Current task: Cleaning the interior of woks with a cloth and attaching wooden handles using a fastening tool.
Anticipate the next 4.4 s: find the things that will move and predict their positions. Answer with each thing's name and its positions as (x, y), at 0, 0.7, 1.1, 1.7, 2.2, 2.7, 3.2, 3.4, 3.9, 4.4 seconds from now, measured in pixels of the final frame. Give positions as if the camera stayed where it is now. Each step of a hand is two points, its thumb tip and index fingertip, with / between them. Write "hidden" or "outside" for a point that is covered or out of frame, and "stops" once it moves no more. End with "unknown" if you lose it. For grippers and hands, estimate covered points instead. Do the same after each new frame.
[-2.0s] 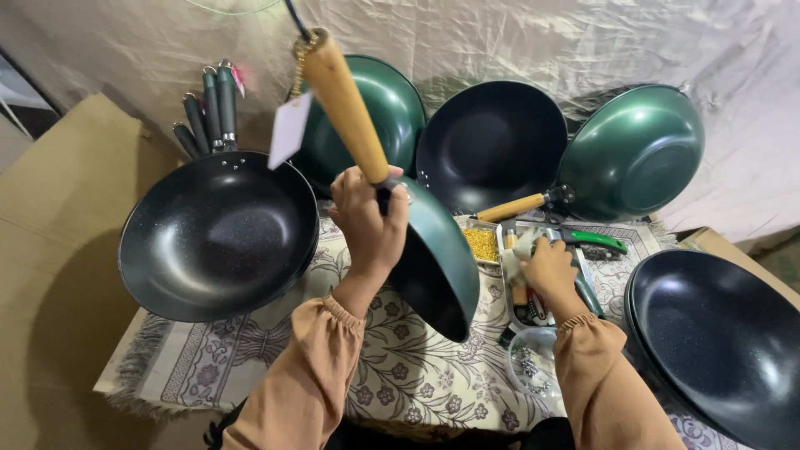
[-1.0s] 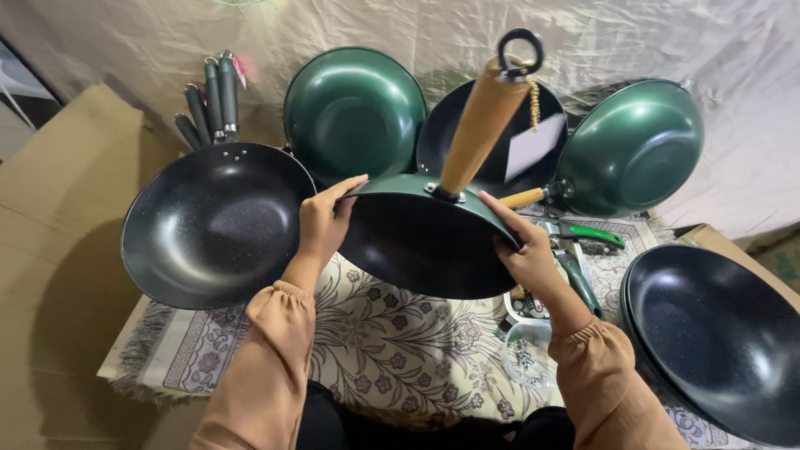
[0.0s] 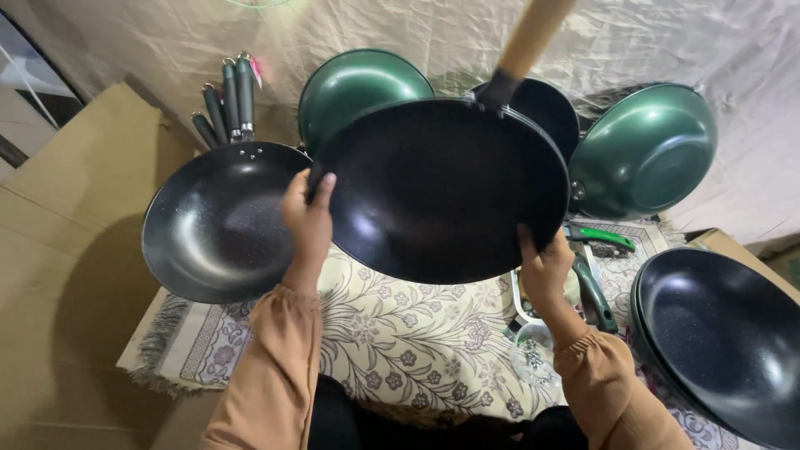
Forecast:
green and black wok with wooden handle and tag: (438, 191) (250, 176) (219, 215) (232, 226) (235, 221) (235, 220) (233, 212) stops
green and black wok without handle: (728, 344) (728, 344) (728, 344) (728, 344) (728, 344) (728, 344) (728, 344) (728, 344) (764, 356) (764, 344)
left hand: (333, 177)/(326, 174) (144, 226)/(111, 171) (126, 258)/(98, 212) (153, 255)/(116, 224) (154, 252)/(123, 227) (161, 260)/(116, 230) (341, 203)/(330, 175) (462, 223)/(461, 198) (654, 309)/(632, 304) (641, 297)/(630, 288)
right hand: (521, 226)/(528, 234) (365, 190)/(368, 175) (319, 203)/(319, 191) (317, 211)/(326, 189) (314, 213)/(324, 179) (313, 221)/(329, 191) (445, 253)/(444, 233) (556, 251)/(557, 236) (768, 373)/(781, 370) outside

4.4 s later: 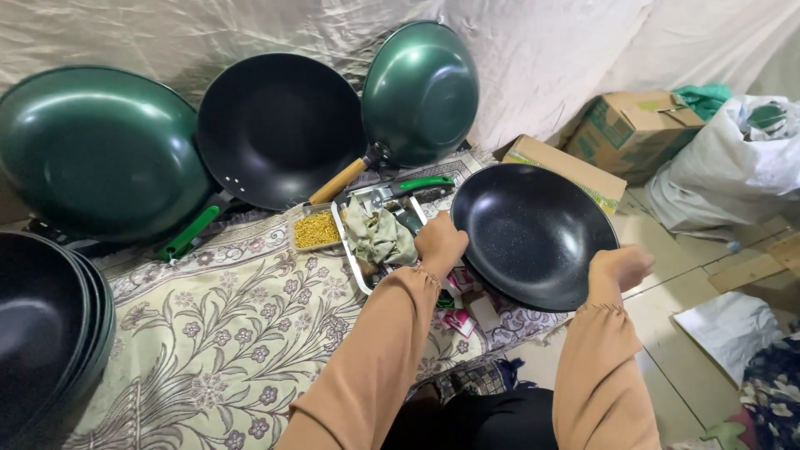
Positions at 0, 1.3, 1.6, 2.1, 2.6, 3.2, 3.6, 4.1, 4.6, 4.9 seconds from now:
green and black wok without handle: (535, 235) (332, 219) (228, 286) (227, 331) (244, 346) (215, 346) (210, 343) (209, 348) (194, 352) (194, 352)
crumpled pale green cloth: (378, 234) (378, 234) (378, 234) (378, 234) (378, 234) (378, 234) (378, 234) (378, 234) (378, 234) (354, 234)
left hand: (454, 230)/(445, 226) (239, 267)/(223, 266) (134, 348)/(102, 330) (132, 358)/(108, 365) (143, 393)/(139, 402) (171, 334)/(151, 287) (179, 329)/(154, 281) (189, 323)/(154, 280) (216, 302)/(189, 269) (306, 268)/(297, 254)
right hand: (611, 254)/(618, 248) (433, 195)/(446, 175) (331, 255)/(339, 230) (319, 275)/(321, 253) (313, 271)/(309, 248) (316, 291)/(305, 235) (320, 292)/(319, 266) (319, 297)/(318, 270) (334, 256)/(340, 243) (346, 265)/(359, 221)

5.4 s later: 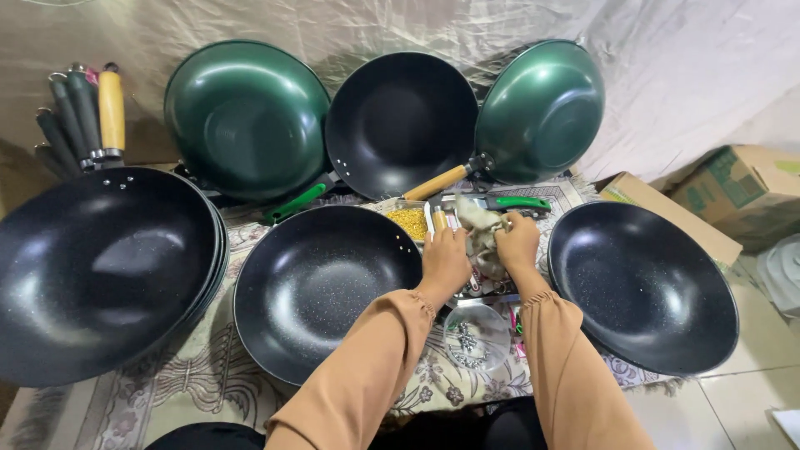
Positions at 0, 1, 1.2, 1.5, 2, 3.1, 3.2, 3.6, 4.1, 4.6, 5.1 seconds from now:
wooden handle with black loop: (441, 229) (445, 225) (443, 226) (445, 228) (458, 225) (477, 190) (477, 186) (476, 181) (487, 169) (502, 184) (503, 191)
crumpled pale green cloth: (481, 230) (480, 220) (476, 221) (486, 259) stops
left hand: (462, 255)/(460, 237) (476, 259)/(458, 234) (464, 262)/(453, 228) (465, 265)/(454, 229) (473, 257)/(464, 221) (446, 234)/(445, 223) (450, 237)/(447, 227) (452, 236)/(447, 227) (449, 234)/(444, 217) (439, 236)/(427, 222) (437, 260)/(397, 238)
right hand: (502, 233)/(501, 222) (456, 231)/(452, 227) (452, 232)/(452, 225) (455, 234)/(460, 215) (455, 235)/(481, 203) (524, 164)/(483, 168) (495, 181)/(482, 166) (456, 232)/(461, 208) (458, 225)/(462, 214) (456, 230)/(465, 216) (451, 233)/(462, 220)

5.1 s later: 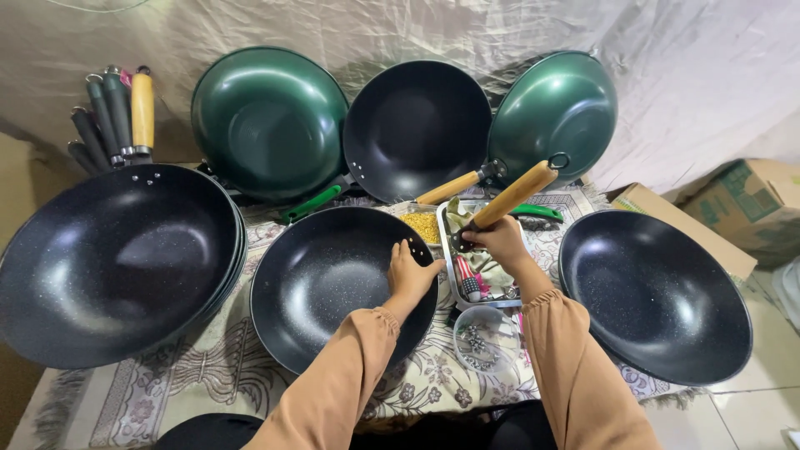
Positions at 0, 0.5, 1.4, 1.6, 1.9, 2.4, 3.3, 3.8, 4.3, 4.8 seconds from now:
green and black wok without handle: (342, 292) (352, 281) (356, 282) (355, 282) (344, 267) (345, 249) (347, 272) (343, 280) stops
wooden handle with black loop: (511, 198) (499, 203) (489, 205) (490, 204) (510, 187) (528, 173) (495, 165) (456, 190) (432, 191) (435, 183)
left hand: (445, 264)/(405, 241) (449, 305)/(429, 267) (423, 346)/(424, 322) (420, 343)/(415, 338) (409, 303)/(413, 293) (374, 236)/(375, 226) (358, 230)/(369, 228) stops
right hand: (459, 238)/(470, 225) (454, 241)/(461, 227) (450, 250)/(452, 233) (448, 248)/(450, 232) (450, 229)/(455, 213) (443, 210)/(447, 196) (399, 232)/(401, 221) (391, 238)/(393, 232) (388, 234)/(390, 230) (382, 236)/(391, 230)

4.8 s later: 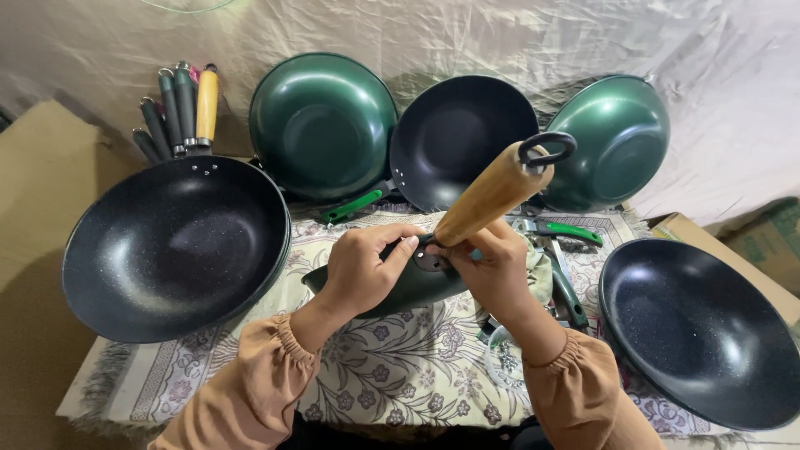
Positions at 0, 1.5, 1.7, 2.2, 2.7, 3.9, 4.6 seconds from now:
left hand: (411, 237)/(421, 236) (416, 255)/(406, 225) (419, 264)/(407, 222) (419, 266)/(408, 225) (419, 267)/(409, 228) (417, 271)/(411, 233) (416, 271)/(409, 240)
right hand: (432, 243)/(442, 239) (425, 244)/(441, 229) (426, 244)/(443, 230) (424, 250)/(434, 238) (424, 250)/(431, 243) (421, 257)/(427, 251) (438, 265)/(441, 251)

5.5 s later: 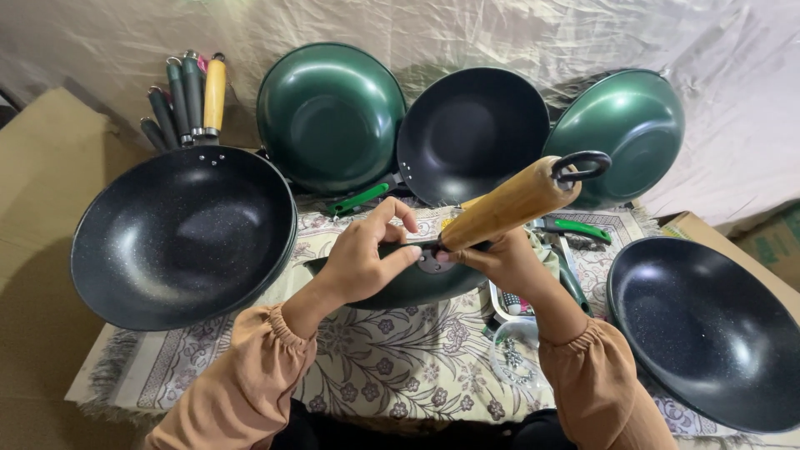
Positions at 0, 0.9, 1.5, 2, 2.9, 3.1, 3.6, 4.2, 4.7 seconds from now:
wooden handle with black loop: (506, 205) (501, 207) (502, 207) (503, 206) (496, 209) (497, 208) (497, 209) (494, 211) (490, 206)
left hand: (415, 255)/(411, 233) (416, 272)/(415, 234) (415, 270)/(416, 236) (418, 270)/(414, 235) (423, 260)/(424, 248) (416, 256)/(423, 248) (425, 261)/(425, 249) stops

